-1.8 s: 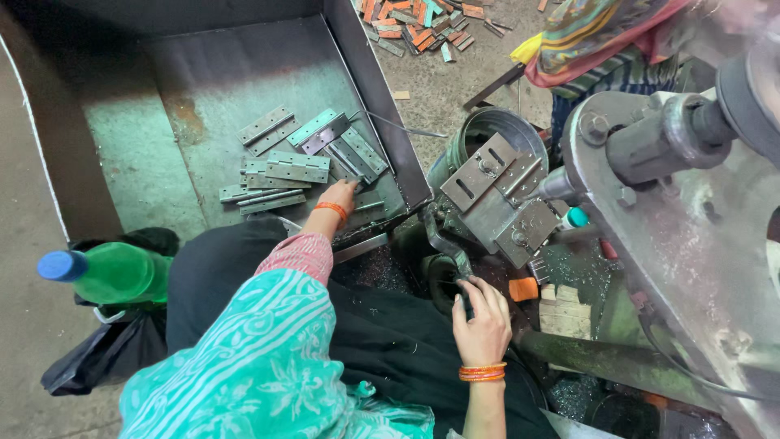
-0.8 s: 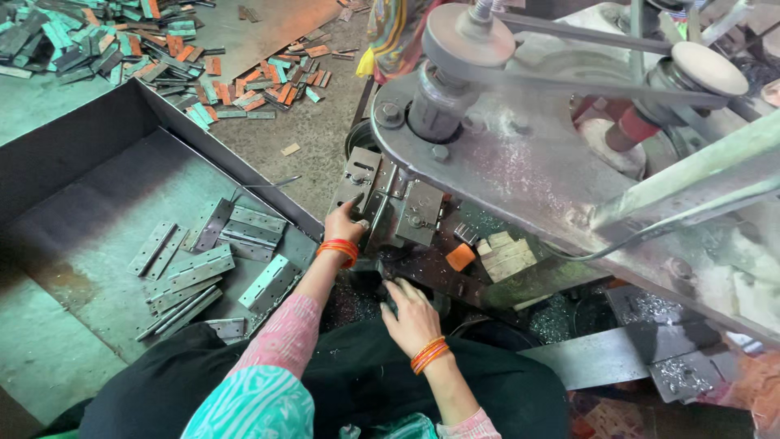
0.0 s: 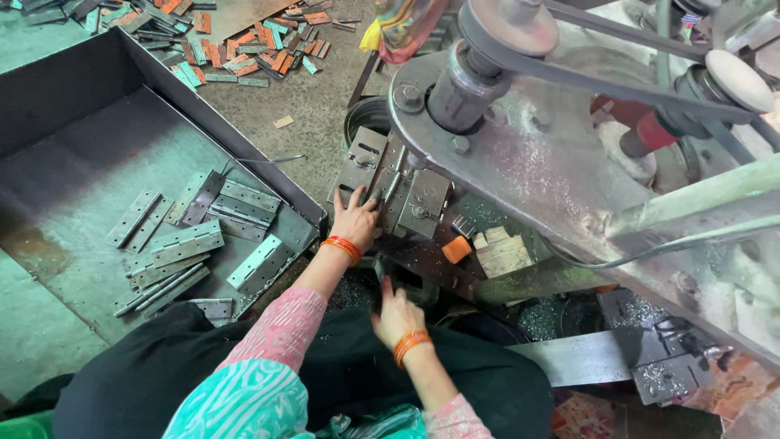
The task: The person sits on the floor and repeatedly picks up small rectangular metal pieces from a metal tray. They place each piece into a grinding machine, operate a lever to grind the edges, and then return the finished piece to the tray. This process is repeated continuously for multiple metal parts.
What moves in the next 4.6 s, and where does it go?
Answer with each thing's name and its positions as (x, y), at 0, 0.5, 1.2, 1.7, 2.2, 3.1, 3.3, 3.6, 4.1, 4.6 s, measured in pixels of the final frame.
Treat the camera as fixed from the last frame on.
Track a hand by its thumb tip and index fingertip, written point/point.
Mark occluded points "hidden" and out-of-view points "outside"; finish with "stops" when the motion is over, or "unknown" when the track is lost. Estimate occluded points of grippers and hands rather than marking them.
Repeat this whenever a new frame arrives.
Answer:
bent metal lever with black knob: (380, 267) (379, 270) (375, 280) (375, 273) (375, 284) (384, 269) (384, 269) (384, 269) (370, 293) (371, 287)
steel butt hinge: (392, 187) (390, 183) (394, 167) (395, 163) (398, 160) (398, 228) (408, 220) (383, 213) (382, 197) (383, 181)
left hand: (377, 231)/(377, 211) (378, 214)/(375, 208) (386, 201)/(384, 196) (386, 196)/(383, 192) (386, 194)/(383, 188) (372, 216)/(369, 209) (378, 206)/(385, 196) (368, 231)/(369, 196) (367, 228)/(368, 219) (375, 207)/(372, 205)
right hand: (374, 317)/(390, 278) (374, 308)/(385, 278) (365, 321)/(373, 298) (369, 310)/(377, 287) (368, 326)/(372, 304) (420, 249)/(429, 230) (435, 227)/(441, 219) (388, 245)/(389, 223) (361, 338)/(368, 308) (360, 329)/(366, 303)

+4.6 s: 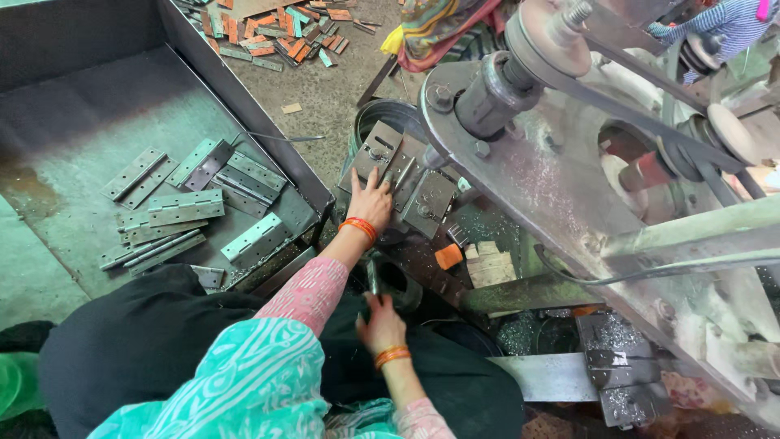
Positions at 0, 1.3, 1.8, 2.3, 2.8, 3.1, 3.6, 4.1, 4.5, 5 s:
bent metal lever with black knob: (372, 278) (374, 271) (377, 257) (373, 273) (376, 262) (371, 277) (380, 257) (379, 256) (377, 256) (373, 268)
steel butt hinge: (402, 177) (409, 165) (406, 166) (410, 159) stops
steel butt hinge: (253, 241) (253, 241) (253, 241) (253, 241) (253, 241) (253, 241) (277, 233) (274, 235) (281, 185) (396, 205)
left hand: (387, 201)/(384, 199) (383, 199)/(389, 191) (385, 202)/(386, 198) (382, 197)/(391, 186) (392, 192)/(390, 184) (395, 185)/(395, 176) (269, 216)/(268, 210) (260, 236)/(256, 215) (274, 194)/(269, 176) (383, 245)/(389, 212)
right hand: (358, 317)/(367, 292) (364, 307)/(372, 288) (368, 287)/(378, 267) (360, 316)/(368, 294) (369, 302)/(377, 277) (356, 323)/(364, 299) (378, 287)/(385, 268) (375, 285)/(382, 270) stops

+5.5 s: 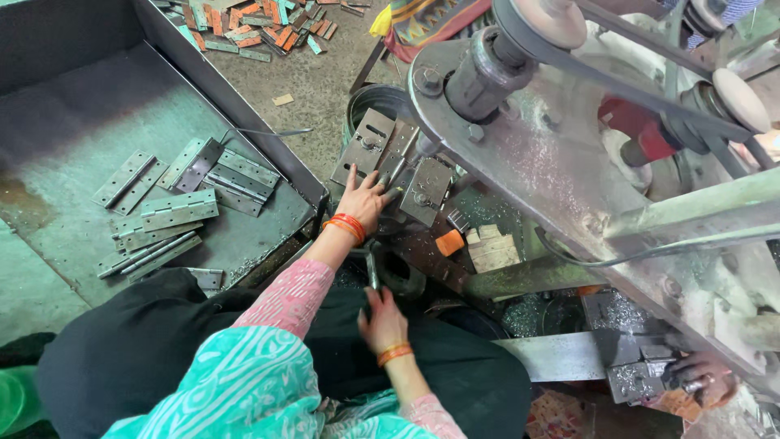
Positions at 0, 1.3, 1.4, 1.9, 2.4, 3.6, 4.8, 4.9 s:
steel butt hinge: (395, 176) (405, 166) (403, 165) (409, 152) (389, 192) (386, 193) (388, 175) (387, 175)
left hand: (371, 216)/(391, 192) (391, 199)/(388, 196) (388, 204)/(386, 199) (391, 181)/(389, 175) (365, 230)/(365, 221) (377, 228)/(372, 207) (375, 204)/(373, 198) (374, 209)/(372, 203)
right hand: (360, 310)/(368, 284) (359, 324)/(367, 297) (365, 316)/(372, 291) (357, 320)/(363, 298) (367, 292)/(376, 272) (387, 234)/(388, 215) (359, 311)/(367, 286) (360, 301)/(369, 275)

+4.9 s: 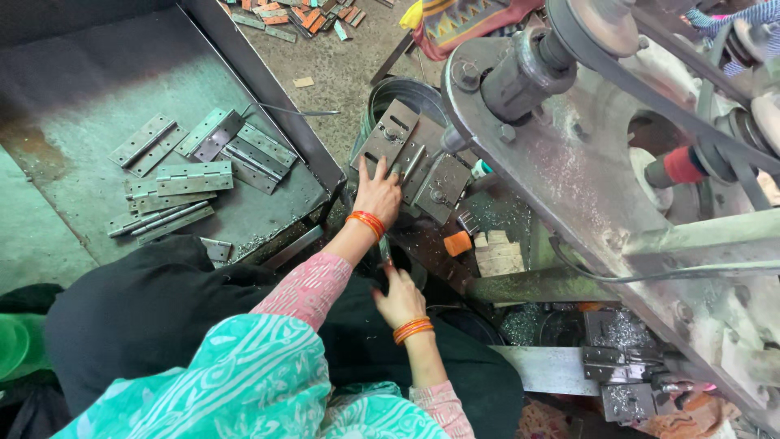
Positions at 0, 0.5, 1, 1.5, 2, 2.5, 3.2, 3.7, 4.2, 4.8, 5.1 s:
bent metal lever with black knob: (385, 250) (379, 266) (384, 249) (386, 251) (383, 266) (379, 263) (384, 258) (387, 259) (384, 237) (389, 239) (391, 241)
steel butt hinge: (412, 165) (415, 170) (416, 160) (416, 160) (421, 160) (425, 149) (428, 139) stops
steel butt hinge: (195, 178) (195, 178) (195, 178) (195, 178) (195, 178) (195, 178) (195, 178) (195, 178) (203, 172) (216, 178) (300, 182)
left hand: (393, 198)/(391, 192) (393, 205)/(395, 194) (397, 188)/(396, 185) (402, 192)/(397, 186) (402, 189)/(402, 182) (410, 180)/(407, 176) (411, 178)/(409, 169) (391, 191)/(392, 172) (240, 176)/(236, 170) (234, 160)/(237, 152) (289, 157)/(296, 131)
right hand: (373, 288)/(383, 263) (365, 301)/(375, 278) (376, 284)/(387, 261) (376, 280)/(386, 258) (369, 304)/(380, 281) (367, 299)/(378, 279) (370, 295)/(378, 273) (375, 300)/(387, 274) (385, 271)/(393, 253) stops

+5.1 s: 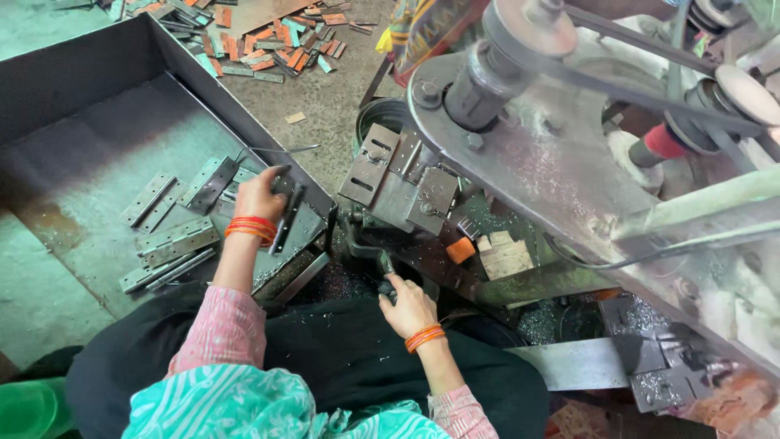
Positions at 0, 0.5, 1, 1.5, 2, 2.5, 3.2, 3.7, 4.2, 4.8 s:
bent metal lever with black knob: (385, 261) (389, 262) (382, 265) (379, 283) (376, 284) (379, 282) (378, 287) (379, 272) stops
steel butt hinge: (286, 216) (413, 175) (397, 196) (393, 195) (397, 180) (400, 171) (408, 159) (397, 167) (404, 167) (381, 220)
left hand: (277, 193)/(282, 167) (387, 189)/(398, 166) (383, 228)/(380, 212) (381, 220)/(379, 217) (388, 210)/(386, 205) (397, 197)/(395, 196) (401, 189)/(399, 182) (390, 204)/(387, 198) (402, 187)/(398, 177) (375, 236)/(379, 217)
right hand: (381, 297)/(389, 275) (385, 298)/(392, 275) (376, 301)/(387, 274) (369, 325)/(376, 299) (366, 324)/(374, 299) (370, 320)/(378, 295) (365, 330)/(374, 303) (376, 308)/(384, 282) (375, 303)/(385, 278) (373, 301)/(384, 280)

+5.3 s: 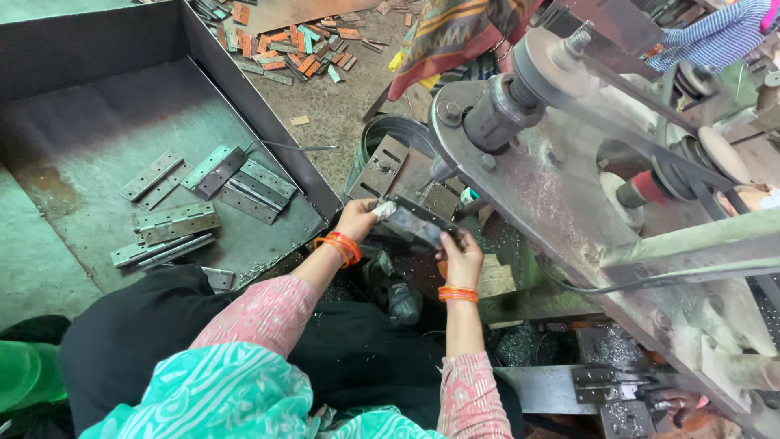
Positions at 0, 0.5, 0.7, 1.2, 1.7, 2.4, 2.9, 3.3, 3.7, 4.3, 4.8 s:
bent metal lever with black knob: (385, 266) (385, 266) (385, 260) (378, 285) (377, 283) (376, 288) (377, 279) (383, 270) (379, 280) (378, 288) (389, 268)
steel butt hinge: (416, 224) (400, 209) (401, 202) (407, 197) (410, 188) (408, 182) (409, 178) (417, 173) (420, 166) (424, 161) (419, 171)
left hand: (388, 212)/(393, 208) (383, 246)/(385, 215) (386, 233)/(382, 228) (389, 226)/(386, 223) (395, 213)/(393, 209) (399, 215)/(395, 210) (400, 209)/(398, 207) (400, 212)/(399, 207) (405, 200)/(403, 194) (407, 199)/(406, 189) (301, 206)/(310, 191)
right hand: (442, 232)/(446, 228) (396, 240)/(392, 225) (388, 272)/(394, 252) (363, 329)/(371, 305) (366, 318)/(373, 297) (361, 325)/(371, 299) (369, 312)/(379, 290) (375, 308)/(387, 284) (368, 315)/(375, 292) (360, 327)/(369, 302) (386, 299)/(393, 280)

